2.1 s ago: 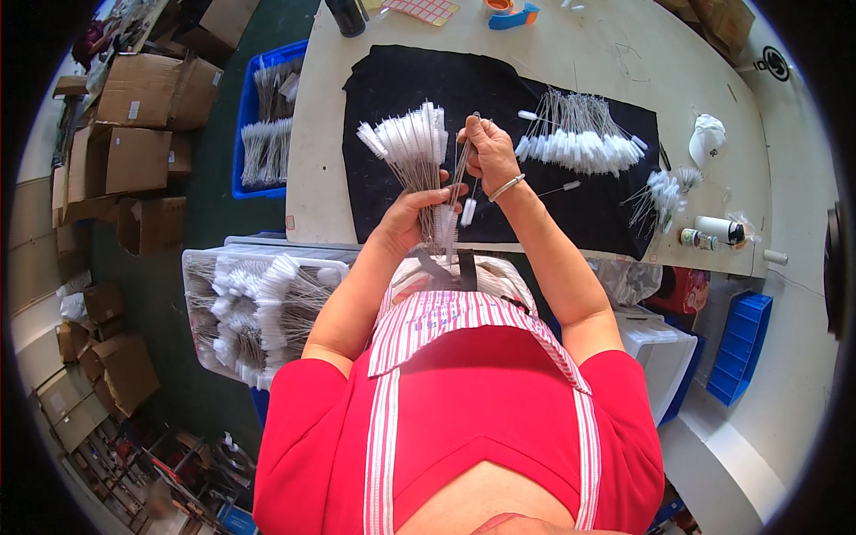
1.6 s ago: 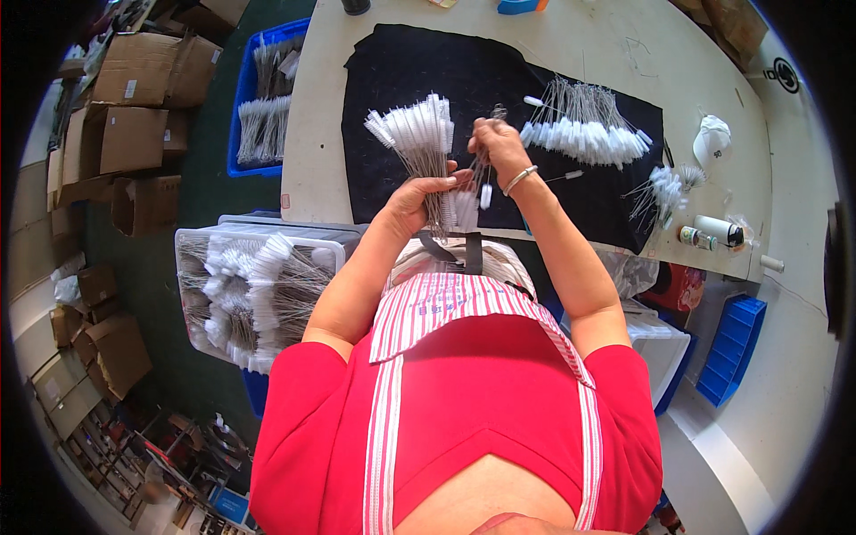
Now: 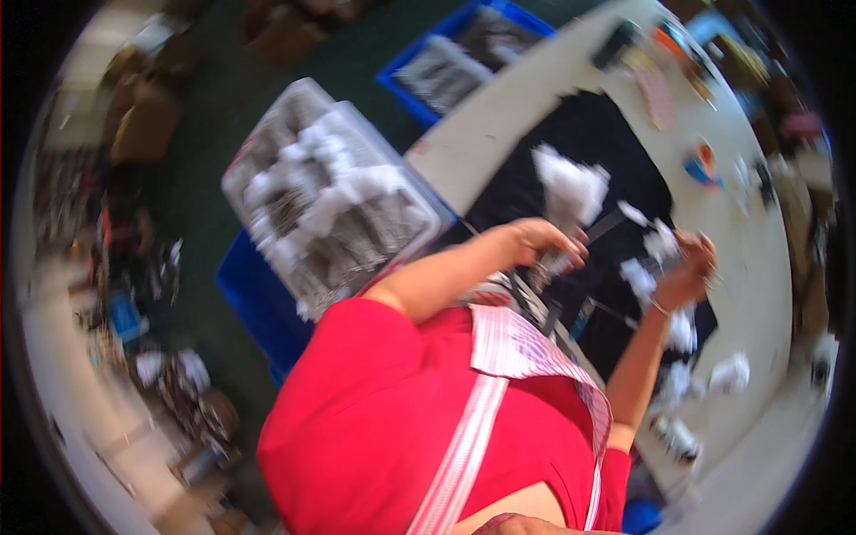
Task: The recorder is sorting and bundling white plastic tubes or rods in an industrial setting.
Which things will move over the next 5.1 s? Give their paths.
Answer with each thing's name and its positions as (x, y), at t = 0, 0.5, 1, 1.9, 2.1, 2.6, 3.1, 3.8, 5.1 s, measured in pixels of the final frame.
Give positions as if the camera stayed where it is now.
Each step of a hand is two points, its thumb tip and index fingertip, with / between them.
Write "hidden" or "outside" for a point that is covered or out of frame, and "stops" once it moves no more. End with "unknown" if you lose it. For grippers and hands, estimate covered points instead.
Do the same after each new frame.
bundle of white wire brushes: (567, 203) (566, 193) (572, 204) (539, 198) (545, 203) (534, 209) (580, 226) (564, 225) (569, 212)
small bunch of white wire brushes: (659, 262) (609, 253) hidden hidden hidden hidden hidden hidden hidden
left hand: (572, 252)/(582, 240) (571, 242)/(576, 228) (565, 227)/(576, 231) (574, 187)/(573, 189) (579, 196)/(584, 198) (550, 222)/(560, 228) (563, 259)/(557, 236) (560, 276)/(564, 265) (560, 273)/(575, 249)
right hand: (704, 251)/(695, 235) (621, 202)/(614, 208) (552, 260)/(559, 252) (564, 184)/(554, 174) (565, 198)/(562, 192) (529, 223)/(533, 215) (559, 233)/(579, 241) (605, 256)/(605, 258) (626, 243)/(610, 227)

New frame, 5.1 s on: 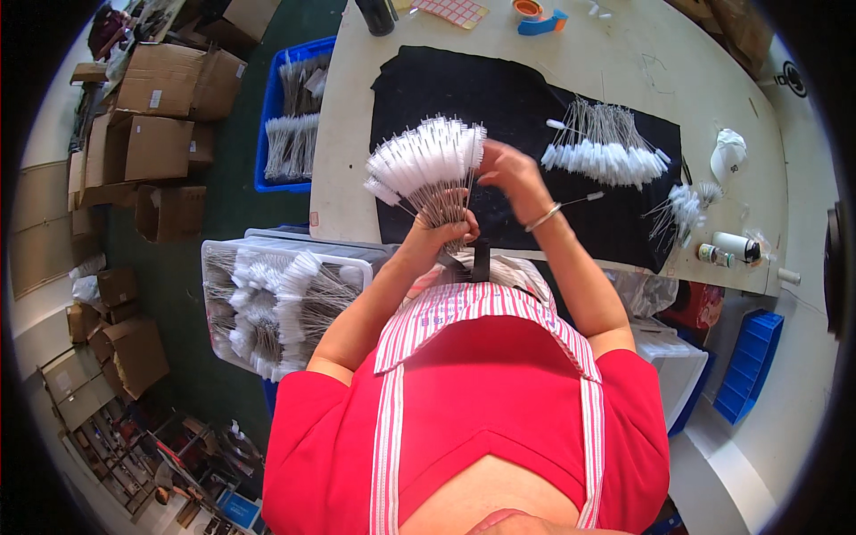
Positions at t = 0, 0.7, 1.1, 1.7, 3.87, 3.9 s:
bundle of white wire brushes: (432, 174) (440, 161) (441, 162) (512, 183) (483, 119) (483, 120)
left hand: (467, 226)/(467, 195) (459, 218)/(452, 188) (452, 213)/(448, 191) (495, 224)/(501, 216) (513, 175)/(507, 157) (513, 176)/(508, 159)
right hand: (496, 152)/(478, 150) (529, 121)/(539, 106) (481, 125)/(483, 120) (577, 165)/(574, 161) (505, 131)/(497, 128) (504, 132)/(496, 128)

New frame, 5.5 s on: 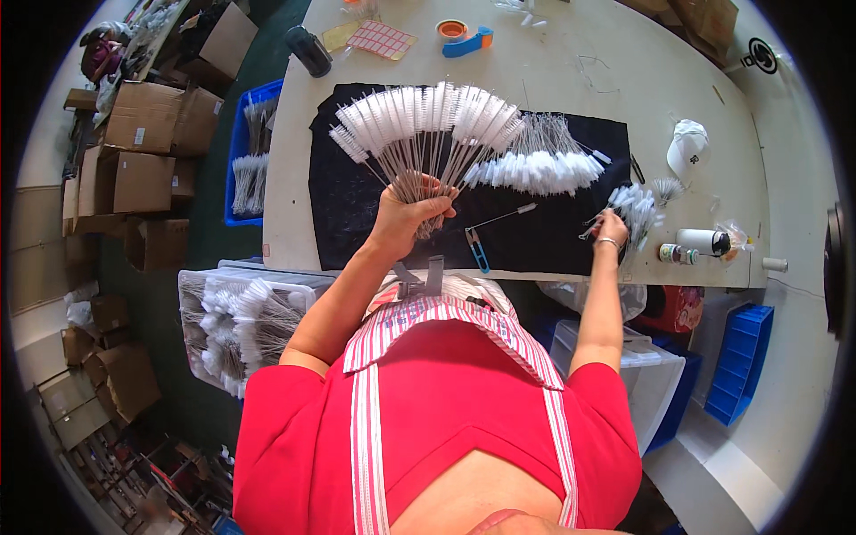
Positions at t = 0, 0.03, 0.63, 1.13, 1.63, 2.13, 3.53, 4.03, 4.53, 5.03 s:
bundle of white wire brushes: (425, 144) (425, 144) (419, 148) (404, 132) (392, 134) (367, 147) (363, 154) stops
bundle of white wire brushes: hidden hidden hidden hidden hidden hidden (514, 157) (503, 163) (505, 160) (498, 168)
left hand: (446, 202)/(439, 187) (446, 199)/(439, 185) (435, 195)/(430, 178) (415, 180)/(390, 161) (397, 191)/(383, 162) (373, 192)/(377, 169) (529, 145)/(485, 133) (504, 156)/(493, 157) (506, 153)/(505, 150) (509, 156)/(505, 156)
right hand: (597, 202)/(593, 207) (604, 204)/(602, 211) (425, 164)/(422, 165) (400, 153)/(402, 146) (381, 164)/(375, 145) (382, 183)/(396, 167) (535, 149)/(547, 133) (538, 154)/(545, 136) (527, 156)/(526, 152) (523, 171)/(509, 165)

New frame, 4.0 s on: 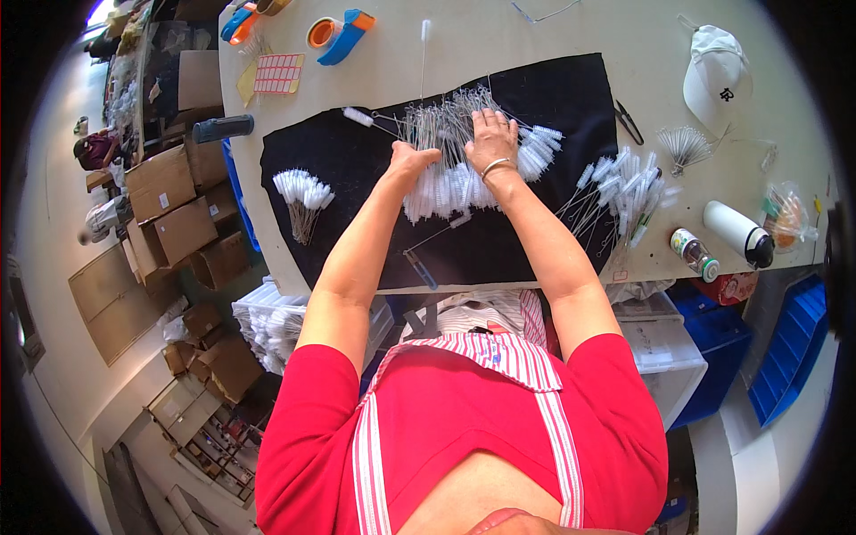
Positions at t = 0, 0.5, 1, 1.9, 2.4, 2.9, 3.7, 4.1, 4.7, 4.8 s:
bundle of white wire brushes: (433, 166) (422, 174) (422, 179) (397, 197) (359, 216) (328, 245) (307, 274) (328, 265) (323, 265) (341, 262)
few loose white wire brushes: hidden hidden hidden hidden (308, 223) (289, 186) (374, 213) hidden hidden hidden
left hand: (438, 154)/(428, 155) (417, 167)/(423, 157) (431, 162)/(431, 160) (397, 171)/(400, 163) (366, 202)/(363, 190) (333, 234)/(330, 226) (293, 254)/(300, 248) (305, 241)/(314, 223) (362, 250)/(354, 243) (376, 247)/(369, 239)
right hand: (476, 142)/(483, 113) (453, 155)/(452, 150) (456, 172)/(441, 166) (406, 182)/(407, 177) (305, 212)/(303, 216) (259, 150)/(269, 164) (355, 190)/(361, 200) (316, 233)/(328, 224) (307, 273)/(312, 250) (322, 266)/(328, 252)

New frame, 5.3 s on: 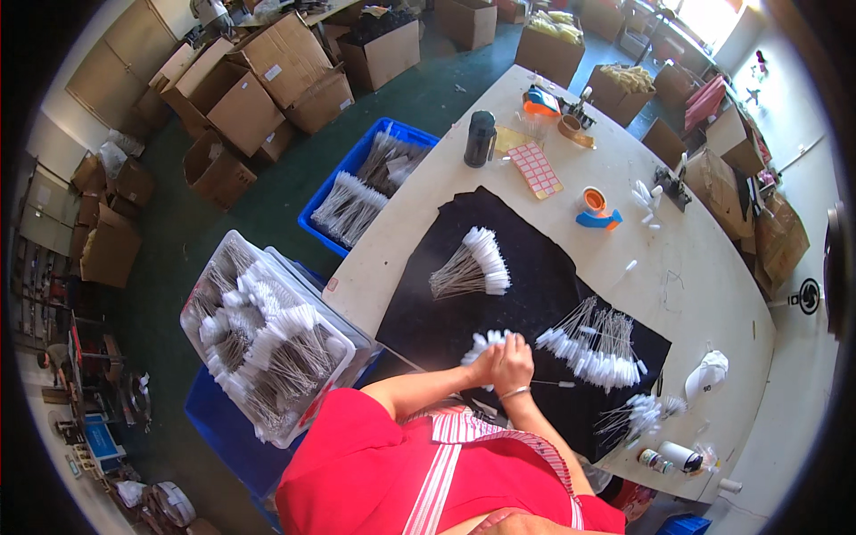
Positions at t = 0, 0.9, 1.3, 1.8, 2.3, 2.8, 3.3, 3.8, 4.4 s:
bundle of white wire brushes: (487, 349) (532, 346) (558, 336) (556, 328) (551, 332) (551, 336) (550, 325) (554, 326) (553, 312)
left hand: (517, 360)/(517, 354) (519, 398)/(519, 403) (514, 374)/(539, 347) (524, 380)/(534, 355) (538, 380)/(537, 352) (536, 378)/(534, 346) (531, 378)/(535, 369) (538, 376)/(535, 364) (541, 351)/(537, 333)
right hand: (500, 345)/(511, 337) (530, 377)/(523, 366) (530, 354)/(539, 337) (545, 351)/(547, 334) (572, 354)/(563, 347) (549, 356)/(547, 352) (561, 361)/(562, 346) (551, 343)/(551, 340) (572, 343)/(560, 334)

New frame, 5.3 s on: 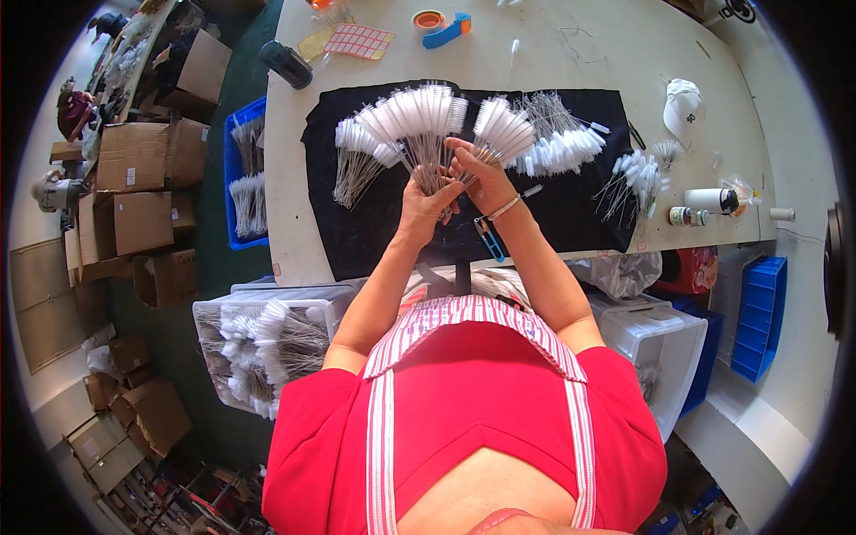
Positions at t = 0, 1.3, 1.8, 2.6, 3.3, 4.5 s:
bundle of white wire brushes: (358, 159) (358, 159) (358, 159) (360, 156) (360, 154) (345, 186)
bundle of white wire brushes: (441, 138) (456, 138) (441, 168) (360, 157) (368, 157) (361, 193)
left hand: (458, 184)/(447, 174) (470, 183)/(449, 173) (461, 230)/(468, 221) (375, 186)/(353, 186) (374, 188)/(334, 160) (377, 195)/(385, 185)
right hand: (464, 149)/(456, 148) (482, 149)/(462, 140) (442, 195)/(427, 179) (454, 202)/(453, 208) (385, 186)/(388, 192) (344, 207)/(355, 180)

